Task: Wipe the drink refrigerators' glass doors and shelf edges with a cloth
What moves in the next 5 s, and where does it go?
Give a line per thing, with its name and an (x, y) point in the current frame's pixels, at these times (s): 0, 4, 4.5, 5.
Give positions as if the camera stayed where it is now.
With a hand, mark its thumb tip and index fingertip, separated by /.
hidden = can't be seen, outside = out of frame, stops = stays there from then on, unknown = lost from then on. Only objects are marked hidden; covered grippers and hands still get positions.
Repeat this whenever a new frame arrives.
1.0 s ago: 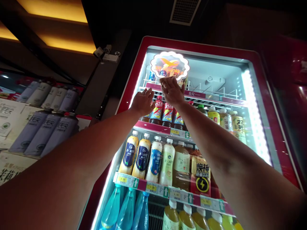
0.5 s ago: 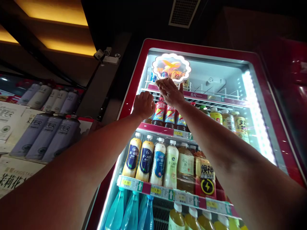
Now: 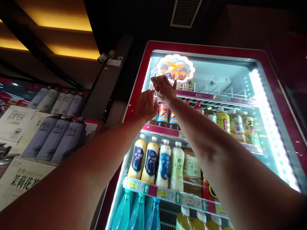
beige cleaning cloth: (157, 79) (258, 94) (271, 94) (251, 86)
left hand: (156, 101)/(154, 92) (169, 107)/(156, 99) (163, 109)/(153, 99) (163, 110)/(153, 100)
right hand: (154, 87)/(152, 81) (261, 102)/(252, 94) (264, 103)/(256, 94) (242, 90)/(236, 85)

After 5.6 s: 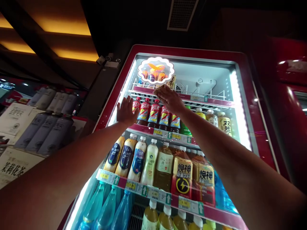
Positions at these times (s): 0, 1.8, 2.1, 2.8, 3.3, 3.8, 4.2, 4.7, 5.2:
beige cleaning cloth: (159, 90) (173, 107) (242, 102) (197, 109) (163, 114) (148, 110) (130, 109) (133, 88) hidden
left hand: (137, 108)/(132, 99) (137, 109)/(133, 98) (138, 110)/(135, 101) (138, 112)/(138, 102) (137, 114)/(139, 108) (131, 124)/(131, 115) (127, 129)/(124, 117) (129, 130)/(123, 114) (129, 134)/(124, 117)
right hand: (164, 96)/(158, 90) (181, 114)/(174, 107) (229, 107)/(227, 101) (206, 121)/(197, 111) (178, 120)/(168, 114) (156, 118)/(148, 113) (139, 115)/(130, 110) (134, 99)/(129, 93) unknown

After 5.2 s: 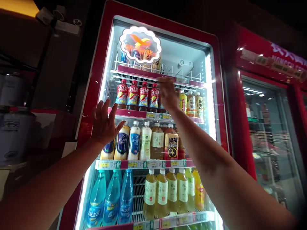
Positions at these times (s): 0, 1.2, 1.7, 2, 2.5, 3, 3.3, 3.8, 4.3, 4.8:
beige cleaning cloth: hidden (197, 116) (212, 129) (205, 130) (205, 125) (202, 122) (190, 129) (182, 120) (169, 122) (163, 123)
left hand: (125, 121)/(116, 103) (158, 146)/(161, 132) (161, 151)/(159, 137) (161, 151)/(158, 137) (158, 151)/(158, 138) (156, 154)/(157, 140) (156, 155)/(157, 140) (152, 150)/(152, 136) (141, 142)/(136, 127) (139, 143)/(136, 127)

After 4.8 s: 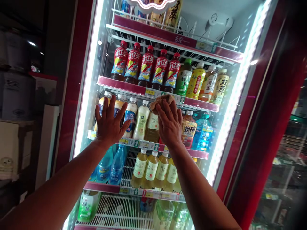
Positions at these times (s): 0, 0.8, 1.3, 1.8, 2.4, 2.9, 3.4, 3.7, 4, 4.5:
beige cleaning cloth: (161, 102) (128, 98) (125, 89) (110, 81) (92, 87) (100, 91) (103, 101) (130, 99) (131, 110) (159, 112)
left hand: (129, 121)/(127, 102) (120, 123)/(108, 97) (113, 128)/(98, 98) (112, 128)/(89, 98) (109, 129)/(74, 96) (106, 127)/(75, 98) (104, 129)/(76, 101) (102, 127)/(83, 105) (104, 126)/(97, 106) (103, 126)/(97, 107)
right hand: (161, 115)/(156, 101) (128, 114)/(124, 101) (124, 105)/(118, 91) (109, 102)/(104, 88) (100, 103)/(83, 90) (100, 112)/(89, 98) (97, 119)/(97, 106) (120, 117)/(120, 102) (126, 125)/(123, 112) (149, 128)/(150, 115)

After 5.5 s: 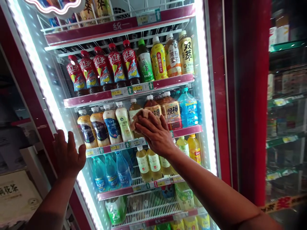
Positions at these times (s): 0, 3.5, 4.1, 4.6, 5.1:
beige cleaning cloth: (141, 117) (181, 111) (161, 119) (148, 114) (125, 121)
left hand: (86, 145)/(70, 131) (82, 146)/(71, 136) (83, 148)/(75, 140) (83, 149)/(78, 141) (87, 153)/(78, 141)
right hand: (146, 131)/(138, 121) (179, 127)/(179, 115) (164, 130)/(157, 119) (145, 132)/(142, 118) (126, 138)/(120, 124)

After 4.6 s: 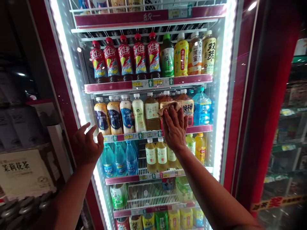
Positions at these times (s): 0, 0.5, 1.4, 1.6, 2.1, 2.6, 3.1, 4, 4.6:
beige cleaning cloth: (168, 107) (145, 111) (118, 117) (118, 110) (100, 117) (88, 123) (85, 127) (109, 129) (121, 133)
left hand: (101, 134)/(96, 126) (104, 139)/(97, 126) (107, 145)/(94, 131) (106, 146)/(85, 132) (104, 146)/(85, 133) (86, 153)/(74, 139) (80, 160)/(67, 141) (92, 155)/(83, 139) (107, 150)/(94, 138)
right hand: (162, 124)/(163, 111) (144, 128)/(142, 114) (120, 131)/(112, 119) (118, 129)/(111, 116) (107, 132)/(96, 121) (94, 136)/(80, 127) (93, 138)/(78, 132) (113, 144)/(102, 137) (129, 144)/(117, 139)

